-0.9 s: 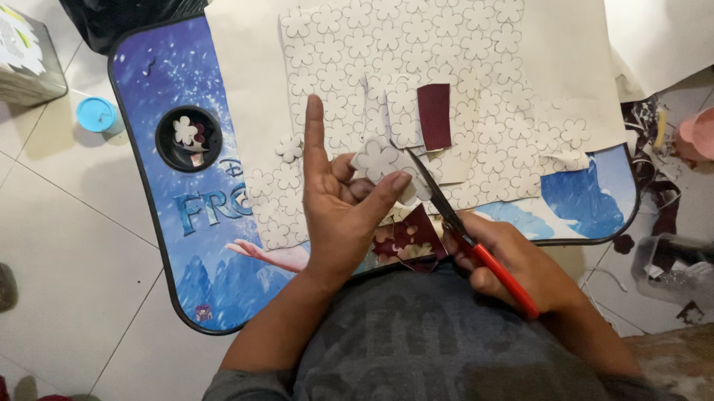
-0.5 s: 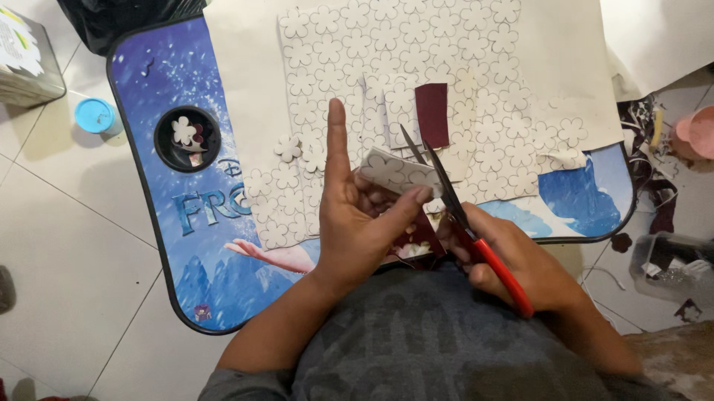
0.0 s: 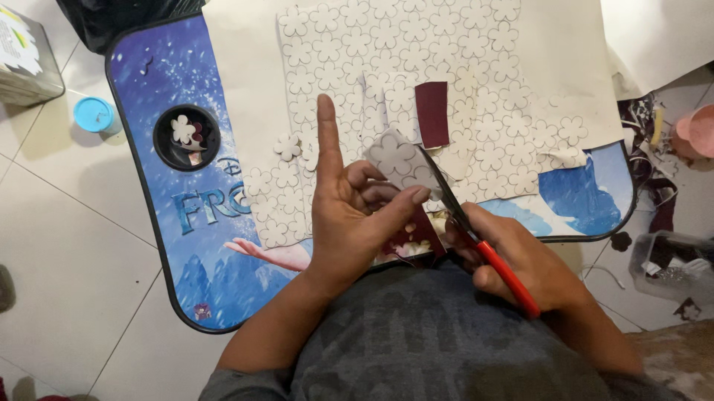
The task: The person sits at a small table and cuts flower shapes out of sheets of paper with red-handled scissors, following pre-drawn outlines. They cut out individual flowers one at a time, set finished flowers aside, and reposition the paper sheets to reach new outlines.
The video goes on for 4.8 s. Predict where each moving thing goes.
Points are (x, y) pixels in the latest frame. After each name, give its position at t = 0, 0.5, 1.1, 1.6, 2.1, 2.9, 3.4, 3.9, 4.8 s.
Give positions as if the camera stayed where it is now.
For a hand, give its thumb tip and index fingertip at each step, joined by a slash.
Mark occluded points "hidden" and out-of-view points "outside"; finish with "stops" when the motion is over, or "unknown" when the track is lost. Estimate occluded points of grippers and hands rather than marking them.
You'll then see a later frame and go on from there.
red-handled scissors: (470, 233) (465, 234) (465, 234) (464, 223) (462, 221) (466, 224) stops
small paper piece with flower outlines: (404, 166) (419, 155) (415, 156) (410, 193) (413, 189) (422, 201) (412, 199) (402, 190) (399, 164)
left hand: (415, 194)/(319, 102) (407, 187)/(297, 103) (404, 187)/(312, 108) (434, 205)/(412, 155) (441, 199)/(428, 178) (436, 202)/(426, 177) (428, 200)/(410, 158) (413, 193)/(386, 138) (417, 188)/(355, 110)
right hand: (486, 275)/(452, 242) (483, 280)/(455, 252) (481, 278)/(439, 229) (485, 268)/(432, 237) (469, 264)/(436, 232) (477, 272)/(434, 202) (482, 269)/(431, 210) (486, 269)/(443, 243) (479, 272)/(445, 243)

